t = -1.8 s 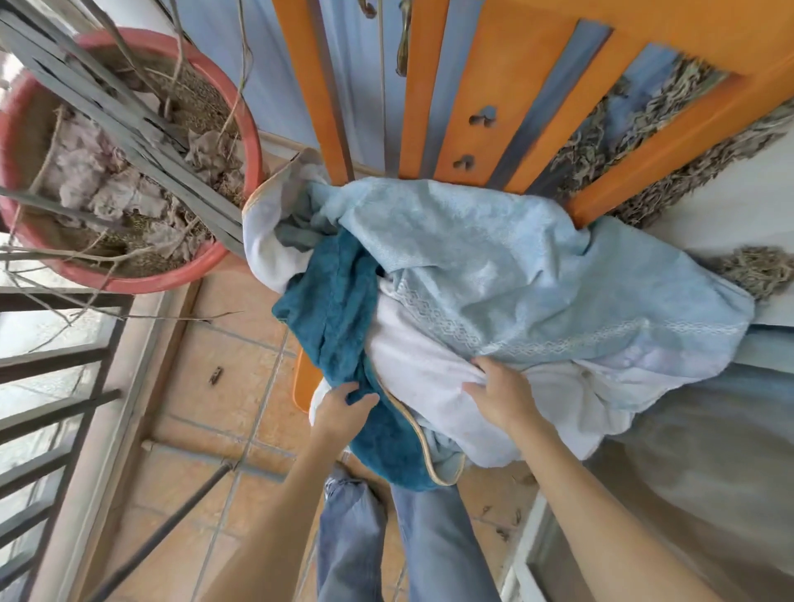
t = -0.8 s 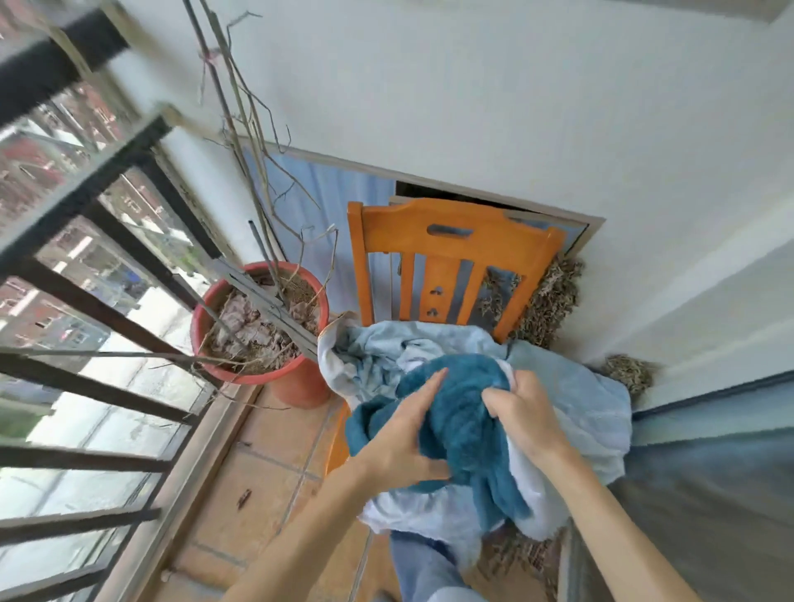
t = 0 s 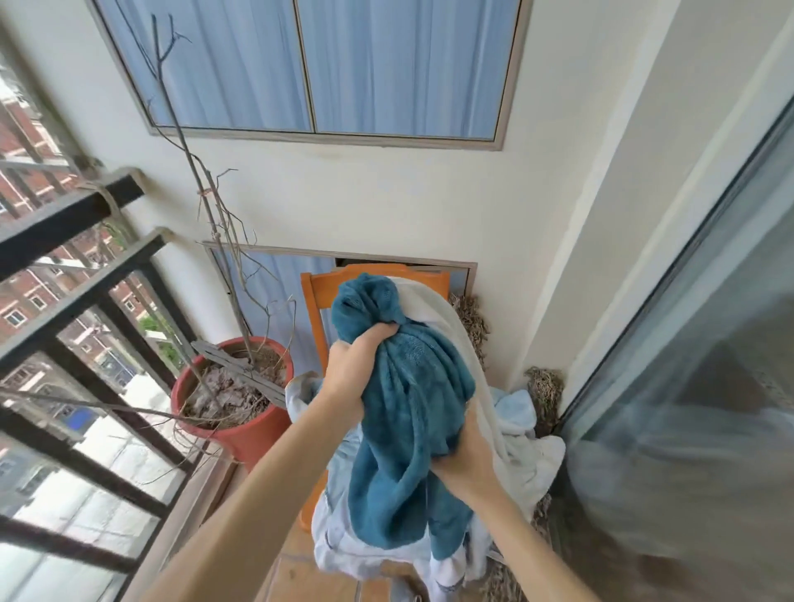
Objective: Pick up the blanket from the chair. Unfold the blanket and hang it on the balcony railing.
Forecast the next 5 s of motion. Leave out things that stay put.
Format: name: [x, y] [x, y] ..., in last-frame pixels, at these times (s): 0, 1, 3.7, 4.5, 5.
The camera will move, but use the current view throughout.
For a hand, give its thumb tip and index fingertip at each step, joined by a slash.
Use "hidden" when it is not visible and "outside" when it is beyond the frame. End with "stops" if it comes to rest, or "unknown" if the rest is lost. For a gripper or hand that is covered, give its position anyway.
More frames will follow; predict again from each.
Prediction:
teal and cream leaf-patterned blanket: [419, 428] [399, 439] hidden hidden hidden
left hand: [398, 328]/[393, 333] [344, 466]/[325, 504] unknown
right hand: [398, 452]/[409, 427] [385, 478]/[403, 436] unknown

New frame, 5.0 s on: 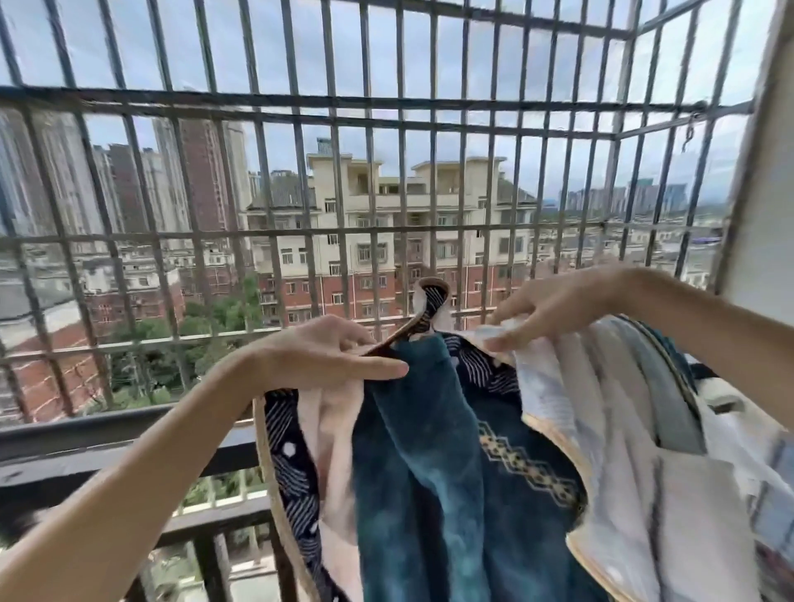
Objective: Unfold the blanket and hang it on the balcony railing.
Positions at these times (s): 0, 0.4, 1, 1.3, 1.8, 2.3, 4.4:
teal and cream leaf-patterned blanket: [496, 465] [474, 483] [516, 482] [520, 463] [509, 492] [538, 498] outside
left hand: [405, 362]/[366, 380] [229, 341]/[236, 354] [555, 369]/[544, 337] [566, 365]/[559, 342] [557, 354]/[555, 324] [477, 340]/[487, 307] outside
right hand: [486, 364]/[508, 356] [599, 294]/[561, 280] [628, 340]/[612, 341] [666, 321]/[669, 306] [620, 335]/[604, 340] [605, 363]/[599, 325] [291, 429]/[270, 382]

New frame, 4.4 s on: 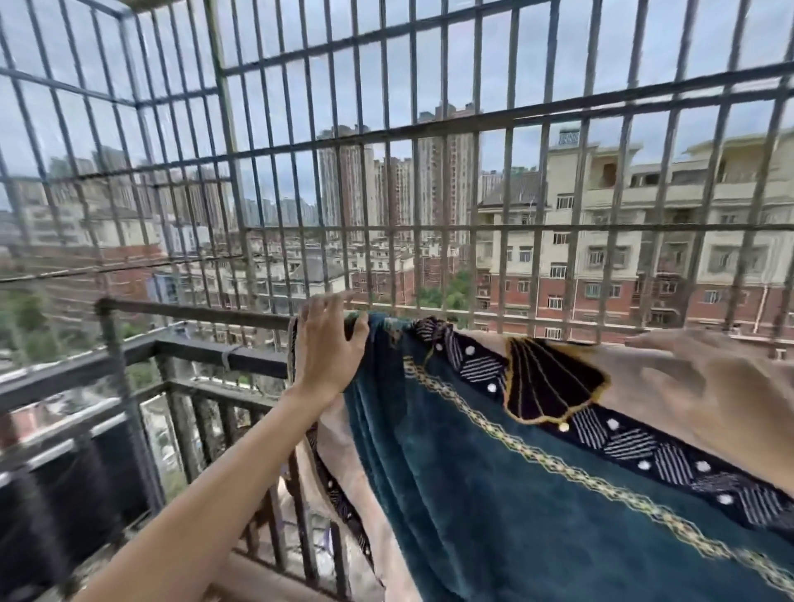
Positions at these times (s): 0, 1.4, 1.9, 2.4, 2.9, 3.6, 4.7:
teal and cream leaf-patterned blanket: [546, 478] [299, 430] [278, 412] [228, 383] [209, 361] [170, 363] [156, 362]
left hand: [360, 314]/[350, 297] [142, 394]/[127, 400] [171, 324]/[168, 323] [85, 310]/[72, 324] [13, 347]/[4, 361] [117, 292]/[117, 294] [112, 262]/[113, 264]
right hand: [649, 383]/[635, 342] [268, 328]/[293, 321] [188, 306]/[213, 321] [110, 292]/[114, 295] [55, 319]/[51, 316] [123, 303]/[137, 290] [154, 288]/[160, 294]

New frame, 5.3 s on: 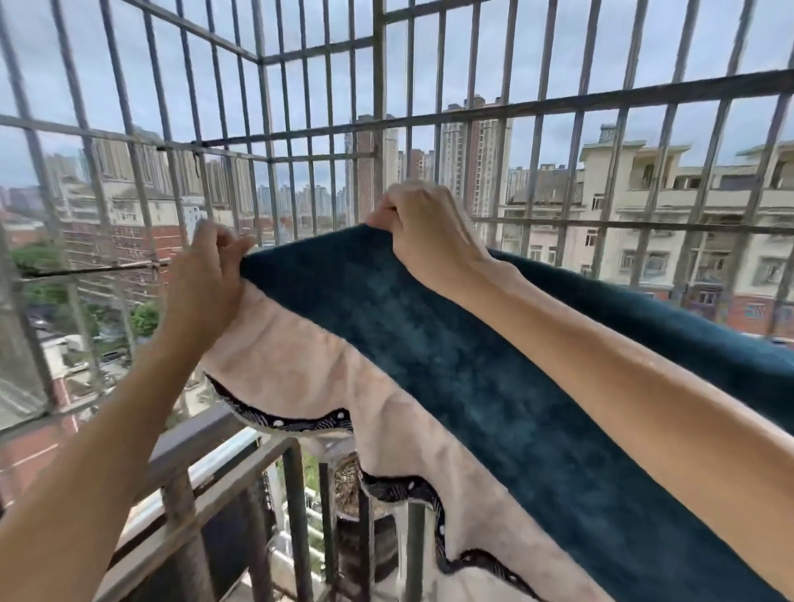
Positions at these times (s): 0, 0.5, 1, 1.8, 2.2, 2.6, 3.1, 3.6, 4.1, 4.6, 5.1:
teal and cream leaf-patterned blanket: [533, 422] [586, 502] [744, 573] [755, 576] [663, 533] [628, 542] [596, 550] [634, 541] [604, 528] [574, 523] [601, 524]
left hand: [244, 233]/[237, 243] [297, 410]/[288, 431] [489, 561]/outside outside outside unknown
right hand: [383, 215]/[382, 223] [364, 392]/[364, 382] outside outside outside unknown

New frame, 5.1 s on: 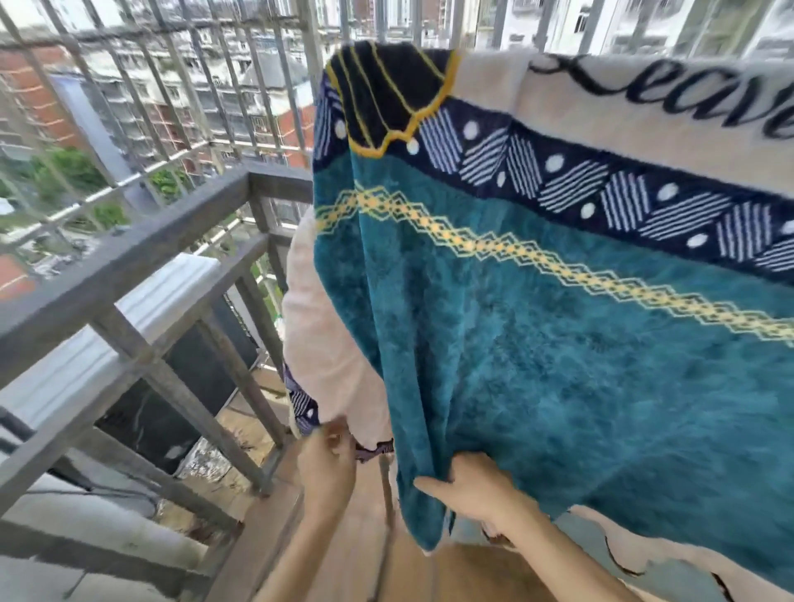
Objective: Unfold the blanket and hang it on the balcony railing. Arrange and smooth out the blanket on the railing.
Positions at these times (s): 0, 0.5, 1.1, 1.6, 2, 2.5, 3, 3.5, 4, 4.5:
teal and cream leaf-patterned blanket: [552, 304] [585, 312] [516, 264] [528, 289] [580, 311] [630, 329] [602, 314] [598, 317] [684, 347] outside
left hand: [346, 432]/[350, 427] [352, 120]/[329, 124] outside [302, 212]/[308, 216] [425, 339]/[417, 345] [479, 345]/[456, 367] [408, 408]/[391, 435] [404, 488]/[403, 506] [553, 538]/[512, 556] outside
right hand: [408, 479]/[447, 498] [392, 164]/[418, 160] [431, 19]/[441, 36] [417, 113]/[425, 104] [532, 332]/[548, 323] [564, 395]/[588, 393] [458, 357]/[489, 399] [476, 477]/[518, 514] [651, 565]/[663, 599] outside

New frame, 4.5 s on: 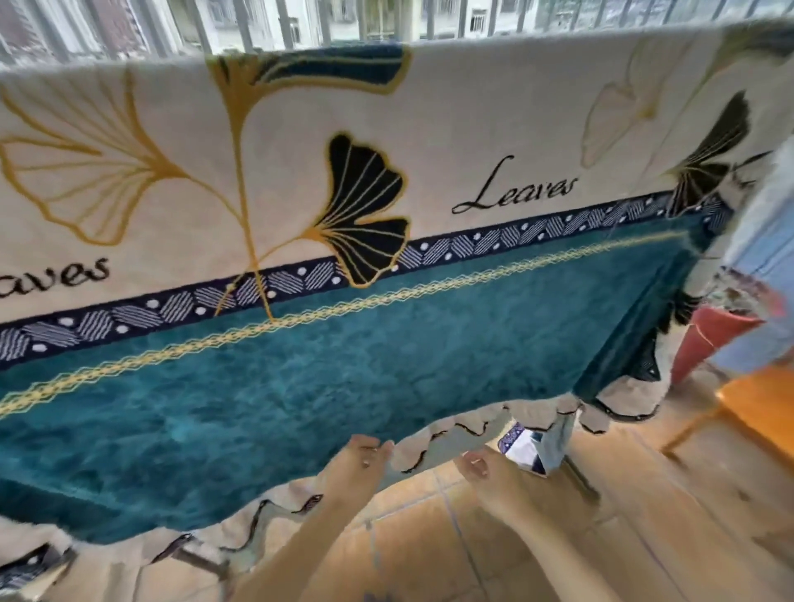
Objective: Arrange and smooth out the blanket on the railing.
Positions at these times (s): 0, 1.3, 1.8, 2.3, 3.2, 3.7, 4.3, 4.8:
teal and cream leaf-patterned blanket: [360, 285] [477, 230] [582, 212] [599, 206] [608, 215] [650, 198] [666, 215] [661, 215]
left hand: [388, 441]/[381, 447] [490, 276]/[482, 269] [694, 237]/[671, 239] [703, 213]/[676, 223] [703, 285]/[682, 303] [747, 177]/[737, 199] outside outside
right hand: [456, 459]/[463, 466] [505, 265]/[509, 261] [731, 216]/[761, 209] [738, 225]/[736, 234] [743, 298]/[749, 305] outside outside outside

